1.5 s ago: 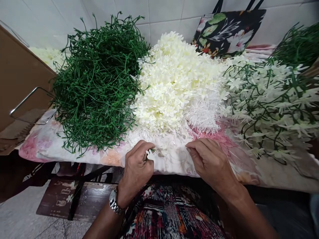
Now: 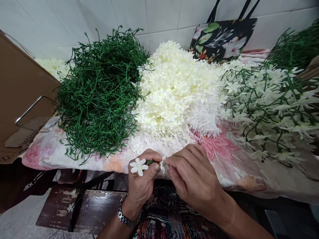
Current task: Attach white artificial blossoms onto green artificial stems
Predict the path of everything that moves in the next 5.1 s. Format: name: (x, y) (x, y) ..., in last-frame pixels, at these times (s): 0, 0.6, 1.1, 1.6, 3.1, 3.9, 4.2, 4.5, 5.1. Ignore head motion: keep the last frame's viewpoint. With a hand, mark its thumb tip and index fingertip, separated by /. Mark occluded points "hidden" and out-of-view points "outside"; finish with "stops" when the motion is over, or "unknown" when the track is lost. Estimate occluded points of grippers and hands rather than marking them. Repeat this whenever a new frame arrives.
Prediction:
green stem with white blossom: (144, 165) (148, 176) (149, 177) (148, 172) (159, 178) (164, 169) (165, 168) (157, 167) (154, 166)
left hand: (161, 163)/(161, 162) (160, 163)/(164, 166) (163, 165)/(166, 169) (162, 165)/(163, 168) (158, 176)/(160, 186) (158, 174)/(159, 180) (158, 174)/(161, 180) (162, 167)/(159, 181) (163, 165)/(162, 177)
right hand: (170, 163)/(167, 170) (170, 164)/(168, 172) (171, 163)/(169, 172) (169, 165)/(167, 169) (170, 168)/(167, 172) (171, 161)/(166, 167) (172, 160)/(165, 166) (170, 165)/(165, 165) (175, 169)/(171, 164)

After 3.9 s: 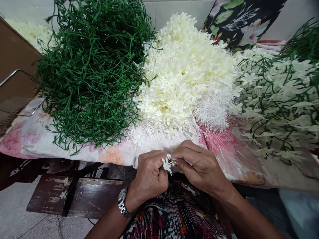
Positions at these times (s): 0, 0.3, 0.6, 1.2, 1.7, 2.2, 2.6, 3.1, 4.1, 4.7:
green stem with white blossom: (168, 164) (170, 163) (161, 162) (159, 161) (164, 162) (164, 159) (163, 159) (159, 160) (165, 163) (166, 162)
left hand: (161, 168)/(163, 176) (161, 169)/(165, 175) (168, 162)/(164, 176) (168, 160)/(166, 172) (167, 161)/(162, 173) (165, 160)/(164, 171) (165, 159)/(163, 170) (167, 157)/(167, 168) (163, 163)/(169, 170) (165, 162)/(167, 172)
right hand: (177, 155)/(172, 162) (178, 154)/(170, 161) (176, 160)/(171, 160) (183, 165)/(179, 159) (180, 157)/(176, 163) (175, 157)/(174, 161) (174, 157)/(172, 161) (174, 157)/(172, 160) (178, 158)/(174, 161) (177, 159)/(173, 162)

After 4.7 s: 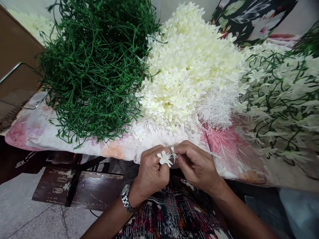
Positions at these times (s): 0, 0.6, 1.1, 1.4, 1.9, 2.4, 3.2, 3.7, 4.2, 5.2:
green stem with white blossom: (167, 157) (155, 156) (163, 156) (222, 129) outside stops
white artificial blossom: (173, 154) (171, 160) (176, 156) hidden hidden hidden hidden hidden hidden hidden
green forked stem: hidden hidden hidden hidden hidden (124, 122) (163, 138) (166, 156) (166, 151) (171, 169)
left hand: (165, 158)/(167, 168) (168, 158)/(163, 166) (175, 156)/(177, 160) (166, 155)/(169, 134) (144, 144)/(153, 144) (114, 132)/(125, 126) (128, 139)/(135, 139) (174, 158)/(172, 160) (166, 146)/(171, 150) (188, 148)/(180, 148)
right hand: (177, 155)/(173, 158) (182, 165)/(180, 162) (185, 155)/(180, 159) unknown

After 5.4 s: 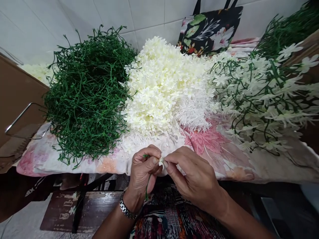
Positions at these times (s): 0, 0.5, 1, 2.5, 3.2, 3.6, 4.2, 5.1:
green forked stem: (149, 178) (151, 175) (153, 177) (143, 167) (146, 162) (146, 164) (155, 164) (155, 165)
white artificial blossom: (161, 161) (164, 165) (163, 164) (155, 164) (154, 163) (157, 163) (161, 163) (156, 161)
left hand: (161, 159)/(158, 159) (163, 160)/(163, 161) (161, 162)/(162, 162) (154, 162)/(153, 162) (157, 163)/(156, 164) (156, 162)/(156, 165) (153, 163)/(161, 166) (155, 160)/(153, 176)
right hand: (169, 162)/(166, 168) (170, 162)/(167, 169) (169, 162)/(164, 167) (161, 164)/(158, 167) (163, 164)/(156, 167) (158, 165)/(154, 161) (166, 161)/(165, 164) (160, 161)/(157, 164)

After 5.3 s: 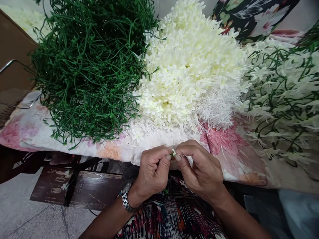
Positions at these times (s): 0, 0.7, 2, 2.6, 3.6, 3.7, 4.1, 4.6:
green forked stem: (171, 159) (167, 169) (170, 154) (168, 160) (167, 159) (167, 159) (169, 131) (169, 151)
white artificial blossom: (173, 153) (178, 159) (175, 148) (164, 147) (151, 152) (148, 155) (173, 134) (174, 149)
left hand: (172, 153)/(167, 170) (174, 156)/(176, 167) (170, 148)/(172, 160) (187, 168)/(177, 158) (177, 159)/(170, 159) (175, 156)/(173, 159) (162, 138)/(172, 130) (162, 151)/(174, 151)
right hand: (179, 155)/(176, 158) (184, 166)/(183, 152) (181, 151)/(178, 150) (185, 169)/(176, 173) (177, 161)/(169, 163) (176, 159)/(166, 158) (191, 129)/(193, 135) (192, 133)/(193, 140)

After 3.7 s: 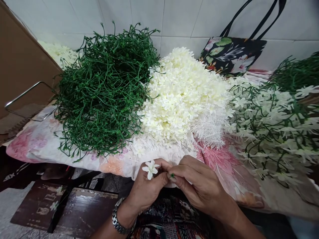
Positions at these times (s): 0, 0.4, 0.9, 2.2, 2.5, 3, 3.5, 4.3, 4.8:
green forked stem: (167, 174) (169, 148) (169, 167) (168, 154) (172, 158) (168, 157) (165, 157) (167, 157) (178, 164)
white artificial blossom: (150, 169) (173, 150) (174, 165) (163, 157) (165, 162) (158, 164) (154, 164) (159, 165) (165, 168)
white artificial blossom: hidden hidden hidden (180, 155) (183, 156) (183, 163) (183, 161) (183, 162) (193, 165)
left hand: (174, 171)/(173, 175) (162, 154)/(171, 147) (163, 167)/(174, 167) (174, 155)/(177, 157) (179, 157)/(182, 161) (176, 160)/(180, 161) (176, 158)/(177, 160) (176, 159)/(180, 163) (178, 164)/(189, 166)
right hand: (175, 174)/(166, 173) (188, 146)/(191, 153) (190, 150)/(191, 157) (193, 160)/(187, 160) (193, 161)/(187, 163) (192, 164)/(185, 165) (182, 167)/(183, 155) (178, 172)/(184, 164) (191, 164)/(192, 167)

